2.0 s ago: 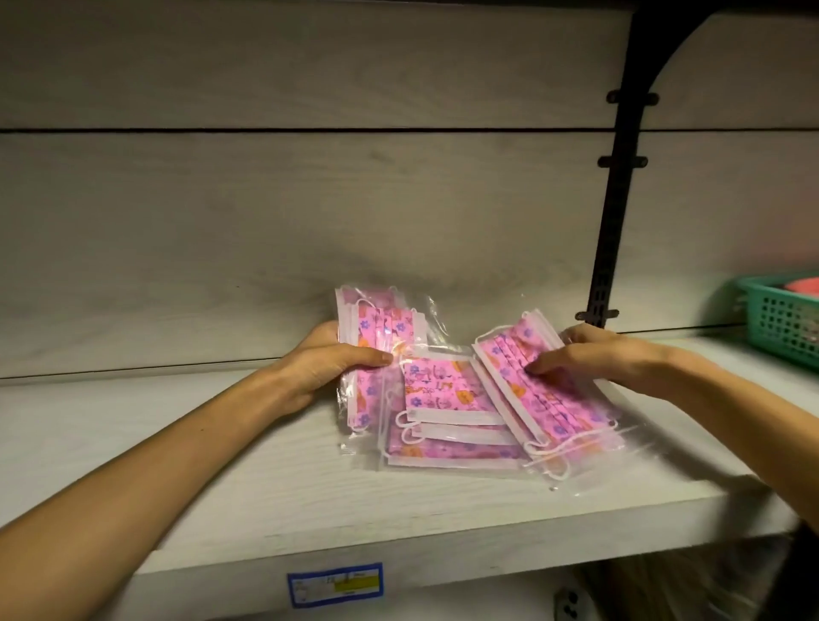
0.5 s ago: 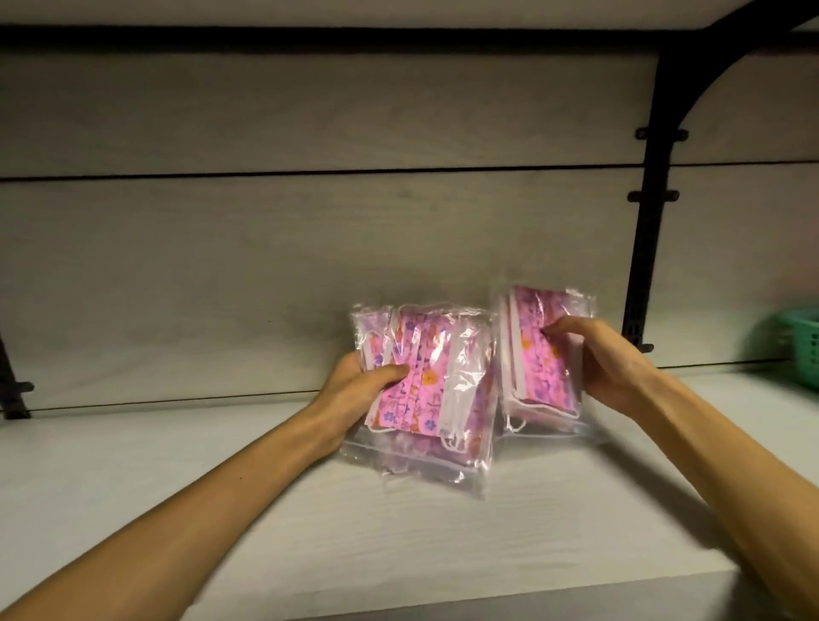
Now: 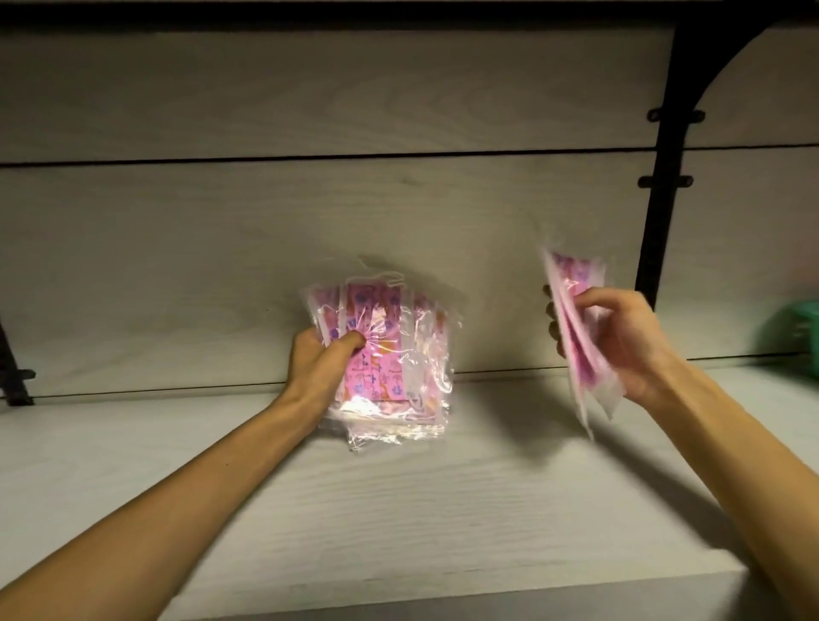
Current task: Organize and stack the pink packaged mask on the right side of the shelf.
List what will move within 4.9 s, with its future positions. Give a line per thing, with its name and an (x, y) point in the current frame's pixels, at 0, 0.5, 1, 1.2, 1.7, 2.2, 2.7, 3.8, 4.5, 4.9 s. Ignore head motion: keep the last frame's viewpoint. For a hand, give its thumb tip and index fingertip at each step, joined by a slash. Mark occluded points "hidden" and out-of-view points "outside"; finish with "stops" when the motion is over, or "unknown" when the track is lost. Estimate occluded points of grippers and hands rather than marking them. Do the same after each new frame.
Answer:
pink packaged masks: (390, 359) (450, 372) (454, 377) (455, 371) (454, 380) (450, 377) (461, 359) (456, 346) (421, 320) (413, 314)
left hand: (363, 338)/(359, 346) (415, 346)/(414, 346) (409, 337)/(413, 352) (393, 328)/(398, 349) (394, 322)/(399, 351) (404, 338)/(402, 348) (386, 333)/(396, 349) (443, 360)/(403, 307) (412, 342)/(403, 326) (415, 333)/(423, 314)
right hand: (566, 310)/(549, 304) (499, 356)/(494, 362) (489, 359)/(480, 364) (505, 348)/(495, 354) (498, 358)/(489, 370) (499, 357)/(492, 371) (530, 338)/(515, 338) (471, 393)/(469, 350) (457, 385)/(471, 360) (462, 351)/(453, 348)

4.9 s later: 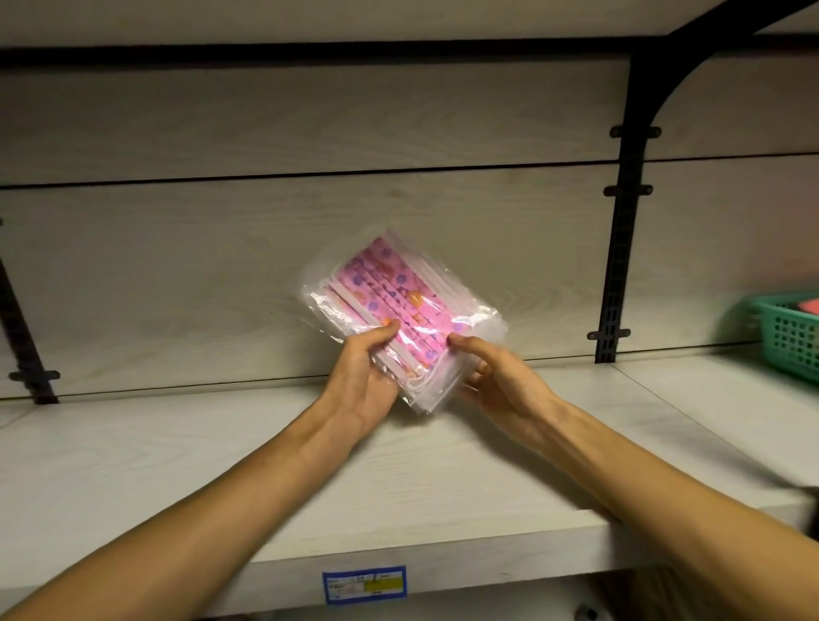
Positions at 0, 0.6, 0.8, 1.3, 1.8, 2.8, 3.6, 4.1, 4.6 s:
pink packaged masks: (403, 314) (432, 367) (430, 370) (426, 391) (421, 401) (434, 403) (587, 340) (624, 429) (644, 454)
left hand: (405, 331)/(412, 314) (401, 384)/(387, 361) (401, 377)/(378, 344) (397, 376)/(363, 346) (383, 396)/(368, 360) (406, 395)/(385, 360) (538, 351)/(518, 359) (588, 429)/(538, 423) (563, 485)/(536, 442)
right hand: (446, 345)/(439, 343) (476, 364)/(484, 337) (474, 368)/(479, 343) (474, 378)/(483, 345) (483, 401)/(484, 363) (495, 345)/(507, 252) (581, 354)/(589, 356) (593, 416)/(611, 403) (638, 495)/(648, 448)

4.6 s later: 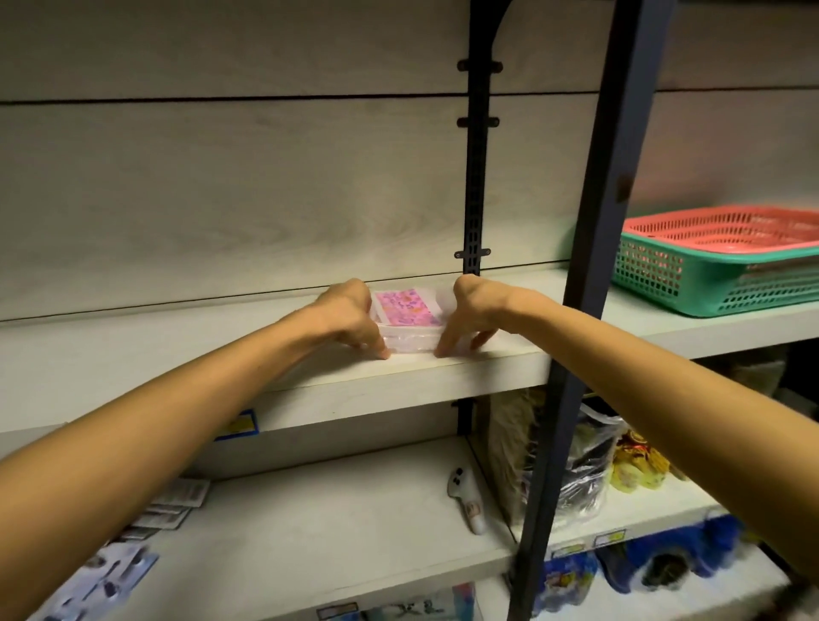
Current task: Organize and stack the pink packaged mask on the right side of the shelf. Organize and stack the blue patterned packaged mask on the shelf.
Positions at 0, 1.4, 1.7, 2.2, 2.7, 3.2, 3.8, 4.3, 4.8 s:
left hand: (390, 356)/(370, 326) (407, 313)/(392, 294) (394, 281)/(386, 287) (391, 289)/(370, 277) (309, 308)/(292, 296) (74, 387)/(65, 387) outside outside outside
right hand: (438, 357)/(450, 324) (417, 306)/(425, 291) (422, 286)/(429, 275) (422, 289)/(431, 282) (344, 289)/(353, 278) (122, 371)/(155, 343) outside outside outside

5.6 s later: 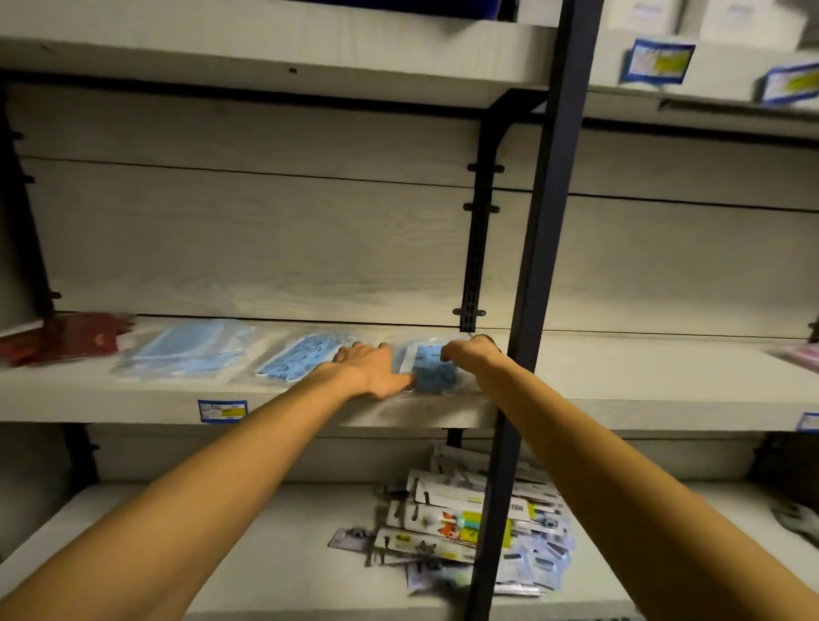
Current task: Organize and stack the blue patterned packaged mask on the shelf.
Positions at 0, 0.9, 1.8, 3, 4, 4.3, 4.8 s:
blue patterned packaged masks: (431, 365) (429, 353) (411, 313) (670, 351) (618, 336) (606, 346) (601, 360)
left hand: (415, 376)/(384, 357) (411, 379)/(388, 371) (392, 321)/(382, 310) (681, 356)/(675, 346) (605, 326)/(613, 312) (589, 328)/(592, 329) (591, 329)/(586, 340)
right hand: (442, 360)/(454, 364) (431, 356)/(445, 358) (432, 343)/(430, 337) (719, 371)/(716, 360) (678, 322)/(676, 319) (669, 320)/(665, 316) (662, 333)/(659, 336)

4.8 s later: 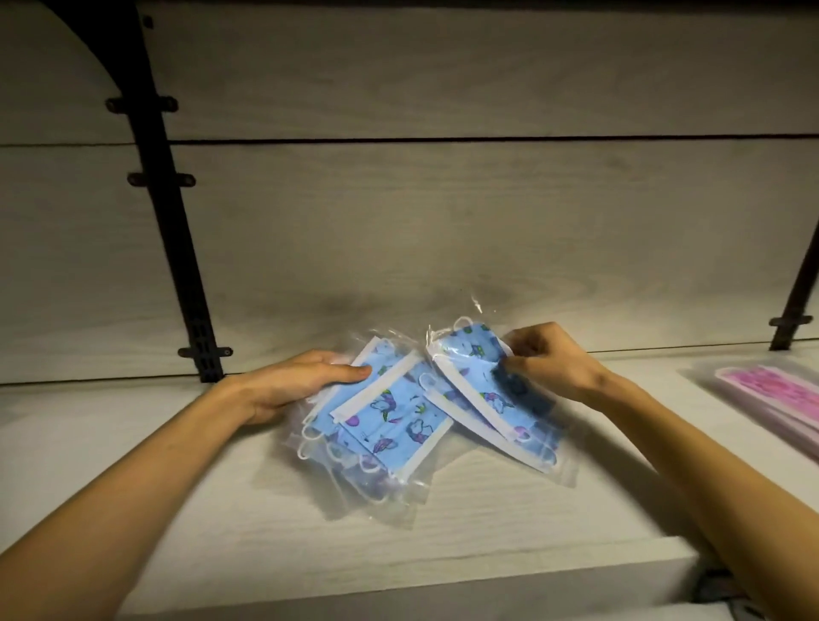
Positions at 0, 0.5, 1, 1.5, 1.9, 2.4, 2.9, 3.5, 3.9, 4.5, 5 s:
blue patterned packaged masks: (429, 410) (407, 438) (401, 442) (422, 434) (453, 412) (462, 379) (465, 389) (478, 376) stops
left hand: (370, 376)/(373, 391) (356, 343)/(365, 397) (354, 318)/(385, 394) (364, 323)/(381, 394) (371, 411)/(385, 387) (390, 369)/(389, 338) (416, 382)/(414, 346) (396, 341)/(404, 347) (395, 338)/(399, 346) (403, 343)/(396, 346) (389, 332)/(393, 343)
right hand: (510, 365)/(502, 373) (441, 394)/(405, 370) (421, 405)/(376, 355) (449, 391)/(446, 370) (536, 347)/(544, 346) (554, 373)/(549, 379) (496, 380)/(489, 392) (520, 363)/(517, 357) (542, 348)/(535, 356) (553, 342)/(552, 357) (549, 347)/(543, 352)

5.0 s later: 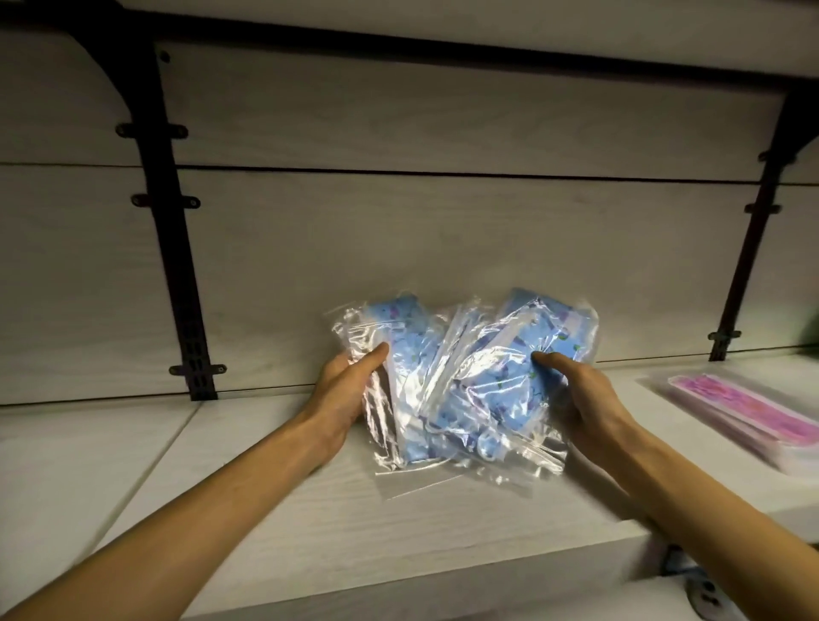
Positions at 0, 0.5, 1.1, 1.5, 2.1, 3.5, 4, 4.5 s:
blue patterned packaged masks: (467, 382) (498, 408) (471, 379) (497, 366) (488, 374) (459, 322) (461, 350) (460, 352)
left hand: (388, 347)/(389, 358) (420, 394)/(417, 389) (409, 345)/(428, 341) (344, 335)/(384, 364) (418, 359)/(423, 341) (441, 308)/(433, 297) (459, 338)/(443, 323) (461, 352)/(452, 332)
right hand: (532, 359)/(526, 364) (533, 396)/(513, 395) (517, 366)/(506, 364) (535, 333)/(540, 354) (515, 336)/(522, 339) (487, 326)/(504, 318) (476, 357)/(499, 320) (489, 359)/(486, 352)

